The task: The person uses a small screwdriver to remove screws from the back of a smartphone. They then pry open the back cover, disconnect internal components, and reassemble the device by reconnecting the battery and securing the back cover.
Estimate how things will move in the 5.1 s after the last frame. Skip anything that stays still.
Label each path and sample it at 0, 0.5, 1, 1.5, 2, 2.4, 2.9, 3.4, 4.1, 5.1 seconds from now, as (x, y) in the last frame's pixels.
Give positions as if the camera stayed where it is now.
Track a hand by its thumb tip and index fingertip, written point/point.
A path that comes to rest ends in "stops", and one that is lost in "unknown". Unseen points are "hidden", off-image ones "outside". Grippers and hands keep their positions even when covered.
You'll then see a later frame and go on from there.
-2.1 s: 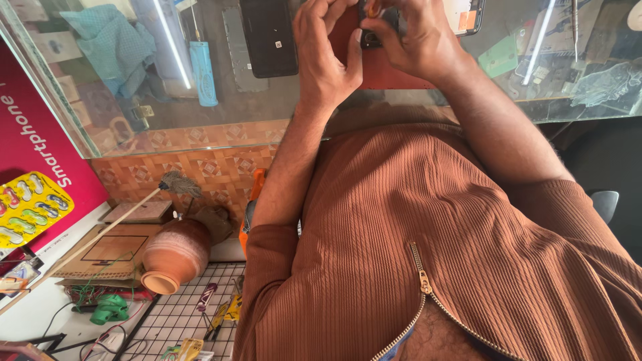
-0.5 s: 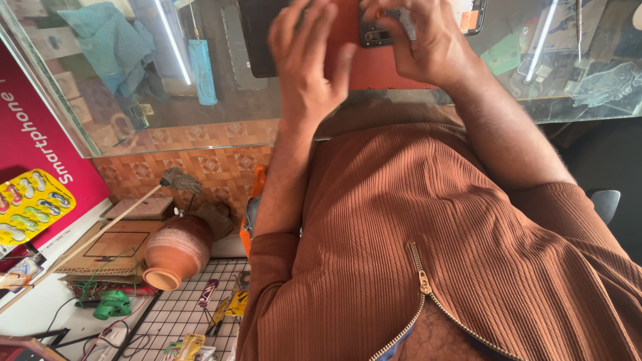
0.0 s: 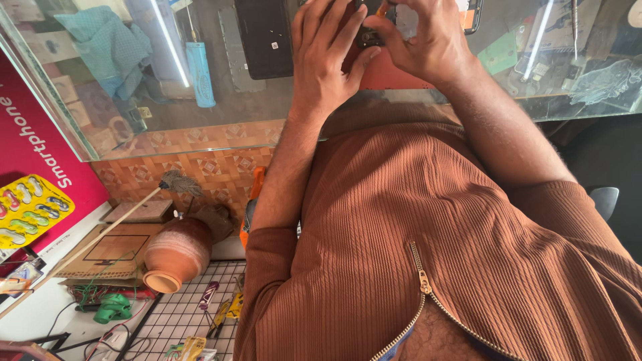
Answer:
small orange screwdriver: (383, 10) (388, 7) (382, 15) (372, 41) (366, 37) (374, 29) (385, 20) (398, 24) (379, 37) (352, 95)
left hand: (378, 48)/(363, 8) (378, 44)/(360, 8) (284, 31)/(282, 19) (291, 34)/(274, 9) (365, 46)/(345, 3) (365, 46)/(342, 4) (369, 49)/(359, 34) (288, 28)/(275, 14) (369, 46)/(348, 2) (359, 43)/(352, 6)

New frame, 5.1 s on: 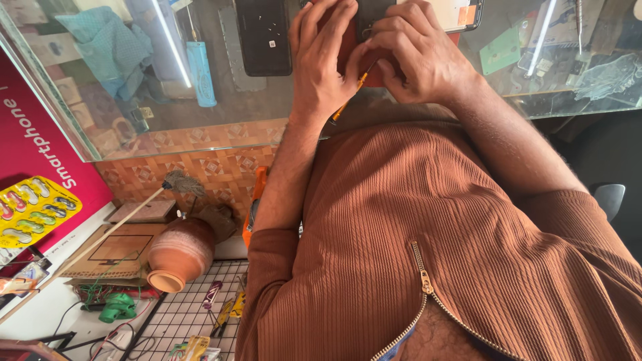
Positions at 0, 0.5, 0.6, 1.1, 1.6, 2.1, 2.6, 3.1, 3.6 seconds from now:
small orange screwdriver: (351, 94) (384, 75) (407, 26) (393, 31) (383, 28) (401, 16) (415, 18) (399, 34) (407, 18)
opened smartphone with exposed battery: (423, 12) (423, 12) (423, 12) (423, 12) (417, 12) stops
left hand: (358, 42)/(350, 4) (338, 31)/(337, 3) (352, 37)/(342, 2) (362, 39)/(351, 2) (360, 40)/(360, 22) (372, 47)/(362, 21) (364, 38)/(358, 27) (365, 40)/(359, 24) (369, 42)/(361, 24)
right hand: (385, 63)/(375, 45) (381, 75)/(370, 63) (390, 38)/(407, 18) (388, 39)/(405, 24) (374, 36)/(390, 14) (397, 27)/outside (411, 26)/outside (396, 48)/(412, 29) (407, 26)/outside

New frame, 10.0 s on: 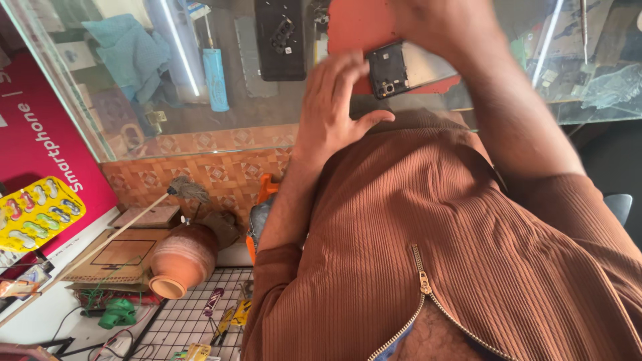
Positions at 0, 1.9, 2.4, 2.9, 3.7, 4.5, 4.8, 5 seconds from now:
small orange screwdriver: hidden (371, 21) (374, 19) (377, 18) (447, 23) (478, 29) (466, 30) (462, 29)
opened smartphone with exposed battery: (421, 62) (418, 46) (417, 46) (417, 45) (412, 46) (384, 27) stops
left hand: (391, 118)/(360, 72) (385, 79)/(342, 17) (385, 78)/(340, 14) (388, 78)/(343, 12) (286, 14)/outside (365, 61)/(372, 30) (371, 60)/(376, 32) (372, 60)/(375, 33)
right hand: (438, 2)/(438, 10) (375, 32)/(381, 17) (374, 35)/(373, 18) (385, 22)/(381, 15) (454, 29)/outside (457, 40)/(516, 16) (450, 42)/(497, 23) (446, 41)/(490, 23)

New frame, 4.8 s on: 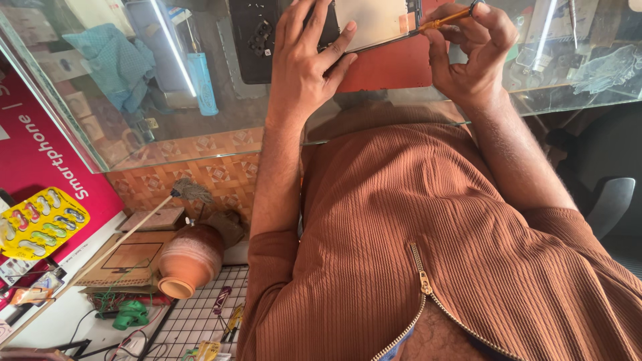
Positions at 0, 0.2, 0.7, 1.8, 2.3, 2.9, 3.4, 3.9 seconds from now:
small orange screwdriver: (447, 19) (443, 19) (410, 31) (417, 25) (415, 26) (416, 25) (429, 16) (426, 8)
left hand: (353, 55)/(356, 25) (354, 55)/(355, 26) (353, 53)/(354, 24) (383, 56)/(393, 32) (385, 50)/(395, 26) (392, 45)/(394, 25) (410, 38)/(399, 26) (411, 37)/(406, 30)
right hand: (433, 32)/(478, 12) (428, 31)/(471, 11) (417, 40)/(427, 31) (413, 31)/(424, 11) (415, 32)/(429, 12) (419, 35)/(429, 15) (424, 23)/outside (445, 2)/outside

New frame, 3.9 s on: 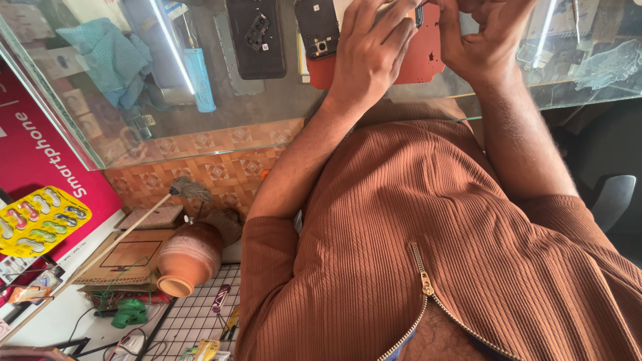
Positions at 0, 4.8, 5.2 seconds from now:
small orange screwdriver: (426, 3) hidden outside
left hand: (412, 32)/(406, 25) (394, 51)/(379, 11) (391, 51)/(379, 15)

